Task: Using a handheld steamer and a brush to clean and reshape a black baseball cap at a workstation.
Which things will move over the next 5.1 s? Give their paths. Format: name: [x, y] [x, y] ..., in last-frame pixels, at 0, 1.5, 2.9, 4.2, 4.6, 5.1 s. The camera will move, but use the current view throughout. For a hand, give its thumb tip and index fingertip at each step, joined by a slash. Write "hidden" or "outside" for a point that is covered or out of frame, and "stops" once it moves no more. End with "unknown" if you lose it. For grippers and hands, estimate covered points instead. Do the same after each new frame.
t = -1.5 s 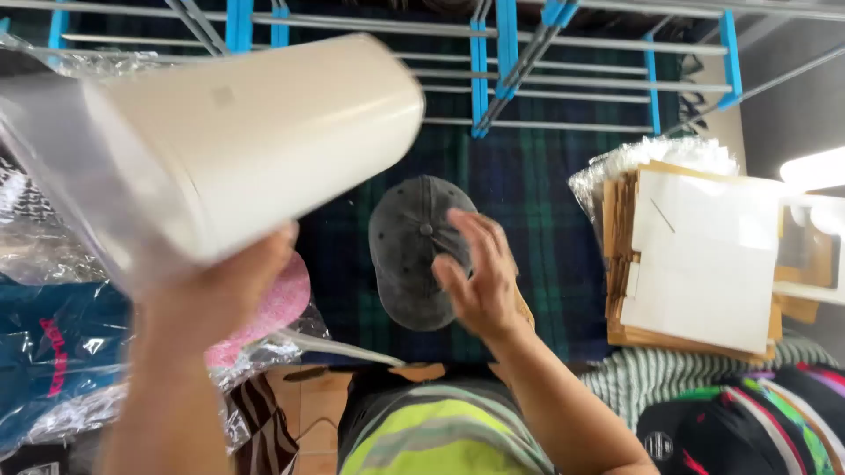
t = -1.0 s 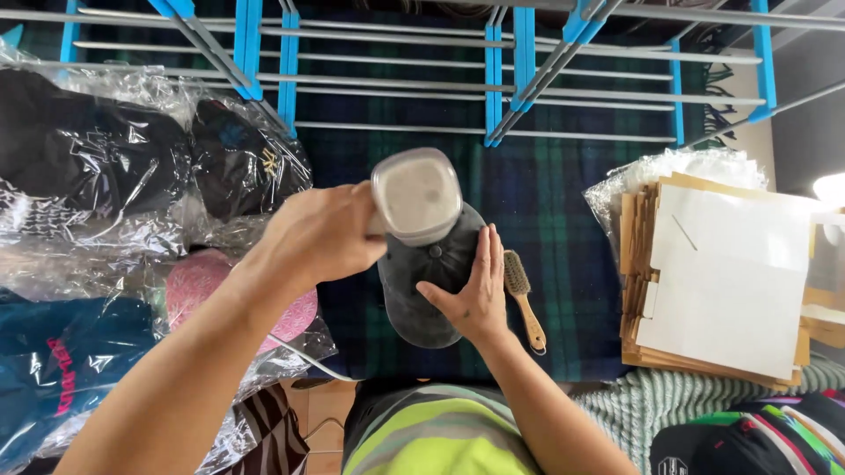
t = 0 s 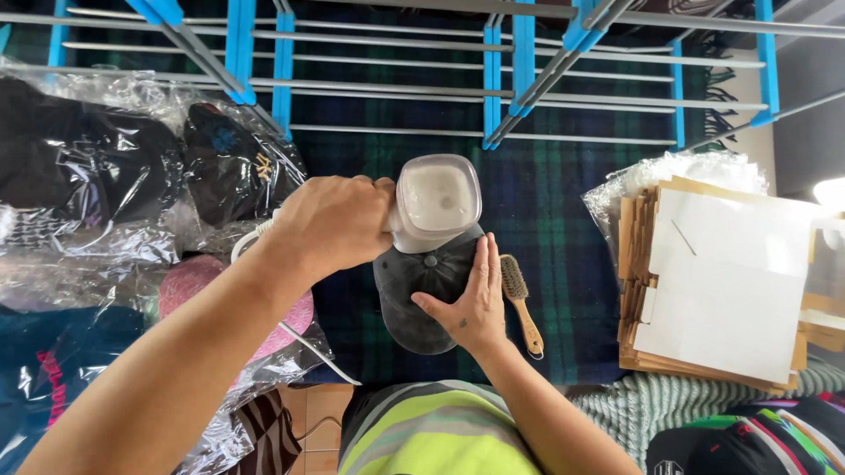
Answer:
white handheld steamer: [434, 205] [332, 215] [326, 285] [379, 231] [323, 288] [326, 266]
left hand: [396, 233]/[375, 212] [324, 246]/[315, 258] [357, 307]/[351, 291] [377, 282]/[355, 272] [334, 322]/[329, 333] [335, 295]/[332, 299]
right hand: [410, 299]/[486, 235] [459, 213]/[454, 199] [481, 240]/[475, 218] [410, 316]/[454, 240] stops

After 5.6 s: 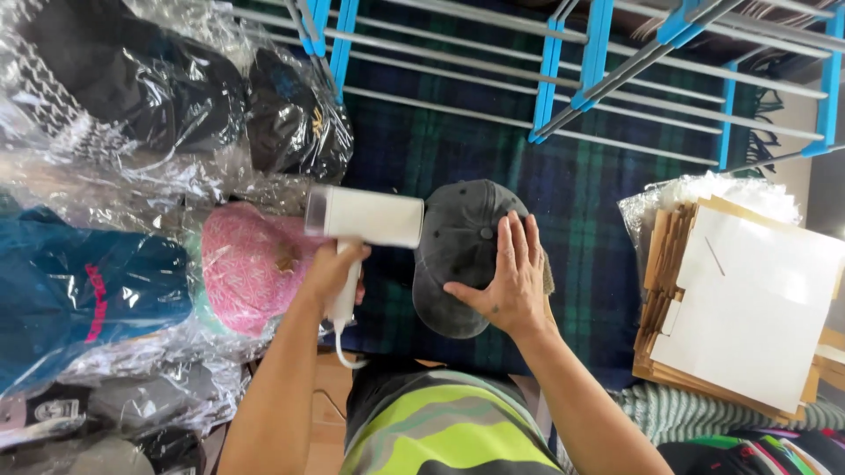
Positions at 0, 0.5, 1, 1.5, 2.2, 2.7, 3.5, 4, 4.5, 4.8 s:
white handheld steamer: [364, 219] [414, 200] [515, 184] [437, 186] [511, 148] [501, 123] [445, 245] [629, 236] [583, 212] [622, 239]
faded black baseball cap: [466, 255] [473, 261] [475, 266] [472, 260] [469, 260] [470, 252] [525, 244] [496, 262] [478, 255] [467, 256]
left hand: [367, 250]/[362, 251] [414, 241]/[379, 243] [481, 221]/[454, 204] [428, 229]/[399, 217] [485, 186]/[454, 167] [478, 147]/[455, 138] [448, 309]/[443, 288] [484, 229]/[481, 192] [450, 177]/[466, 182] [405, 251]/[404, 252]
right hand: [445, 292]/[506, 218] [451, 280]/[506, 223] [443, 283]/[512, 227] [443, 287]/[503, 228] [472, 241]/[508, 192] [465, 253]/[517, 193] [481, 366]/[485, 278] [590, 278]/[577, 238] [555, 251]/[540, 220] [580, 286]/[590, 274]

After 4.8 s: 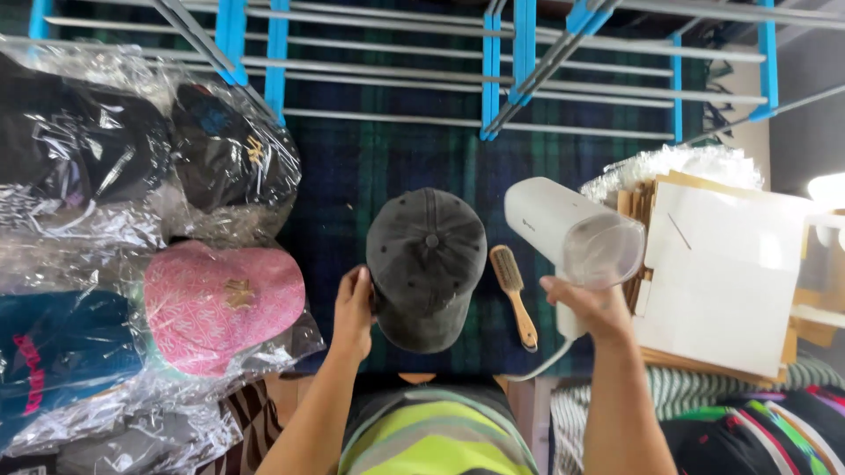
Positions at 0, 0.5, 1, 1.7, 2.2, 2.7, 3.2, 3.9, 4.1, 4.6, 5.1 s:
white handheld steamer: [572, 235] [537, 256] [504, 166] [537, 234] [537, 296] [531, 260] [533, 277] [535, 215] [535, 230] [542, 274] [523, 184]
left hand: [362, 271]/[364, 270] [372, 300]/[384, 307] [401, 263]/[376, 230] [393, 248]/[382, 217] [376, 261]/[363, 230] [378, 309]/[384, 306] [368, 298]/[350, 278] [410, 264]/[389, 231] stops
right hand: [536, 286]/[545, 274] [547, 307]/[549, 301] [522, 188]/[536, 201] [559, 268]/[550, 280] [546, 319]/[529, 327] [542, 278]/[522, 303] [538, 320]/[543, 351] [550, 234]/[534, 249] [552, 247]/[539, 258] [558, 308]/[546, 308] [547, 196]/[541, 217]

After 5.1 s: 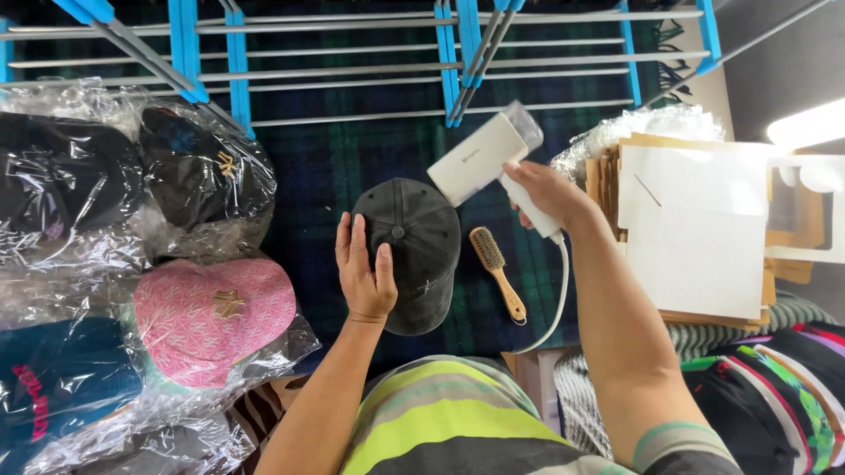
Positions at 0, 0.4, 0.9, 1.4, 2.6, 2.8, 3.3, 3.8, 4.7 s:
white handheld steamer: [485, 156] [521, 262] [488, 295] [477, 328] [460, 346] [467, 342] [517, 236] [528, 322] [367, 345]
left hand: [382, 249]/[360, 220] [381, 247]/[359, 220] [369, 296]/[369, 286] [368, 298]/[378, 295] [367, 295]/[377, 293] [369, 296]/[378, 293] [366, 298]/[376, 296] [391, 331]/[387, 314] [400, 347]/[381, 317]
right hand: [507, 164]/[506, 185] [534, 283]/[520, 287] [476, 308]/[507, 314] [436, 320]/[461, 323] [436, 326]/[449, 319] [445, 327]/[455, 318] [504, 261]/[509, 265] [496, 361]/[513, 331] [366, 210]/[363, 187]

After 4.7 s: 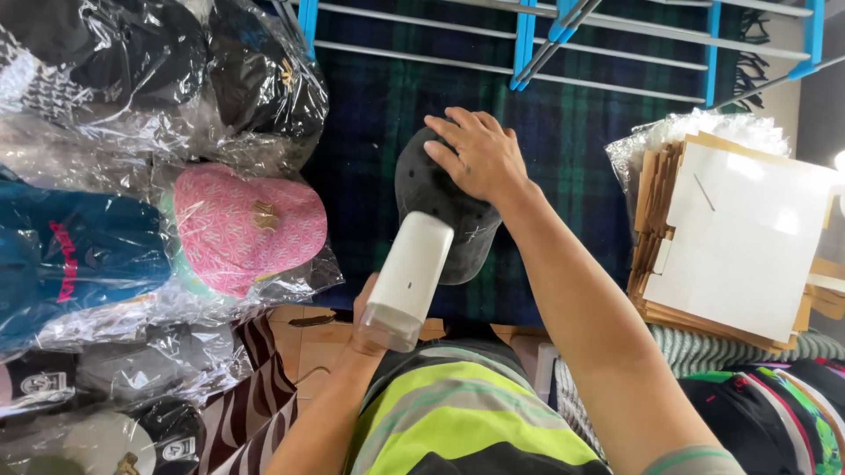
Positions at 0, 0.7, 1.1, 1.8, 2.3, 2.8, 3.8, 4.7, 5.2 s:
white handheld steamer: [408, 280] [391, 271] [407, 259] [376, 286] [488, 278] [523, 280] [361, 257] [531, 275] [435, 291]
left hand: [441, 288]/[426, 256] [421, 282]/[395, 255] [409, 295]/[379, 270] [382, 310]/[350, 286] [486, 330]/[453, 273] [393, 253]/[403, 251] [402, 260]/[406, 261] [396, 256]/[402, 259] [394, 255]/[400, 256]
right hand: [429, 144]/[428, 122] [431, 140]/[427, 119] [442, 125]/[436, 108] [473, 108]/[477, 79] [470, 348]/[496, 286] [516, 309]/[533, 301] [388, 288]/[409, 270] [543, 300]/[543, 278] [465, 328]/[473, 302]

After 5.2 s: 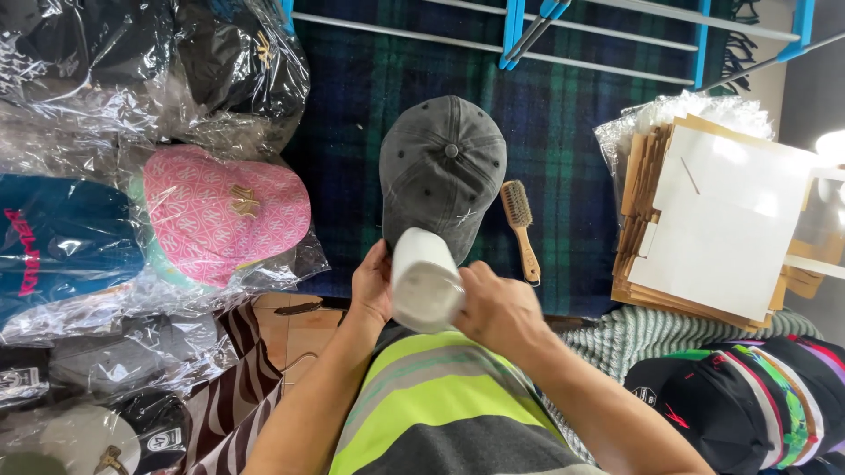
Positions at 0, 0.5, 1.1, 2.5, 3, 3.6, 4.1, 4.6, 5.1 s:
white handheld steamer: [425, 278] [388, 263] [533, 248] [569, 108] [563, 155] [563, 98] [551, 142] [555, 91] [579, 205]
left hand: [383, 242]/[390, 242] [384, 251]/[386, 232] [385, 241]/[391, 242] [448, 181]/[417, 131] [447, 182]/[416, 132] [456, 194]/[411, 135] [468, 218]/[397, 149] [466, 218]/[397, 150] [457, 222]/[389, 156]
right hand: [456, 316]/[464, 290] [414, 296]/[431, 265] [539, 276]/[551, 250] [575, 132]/[578, 156] [560, 180]/[556, 191] [557, 133]/[574, 172] [560, 157]/[557, 182] [566, 116]/[565, 136] [580, 234]/[571, 234]

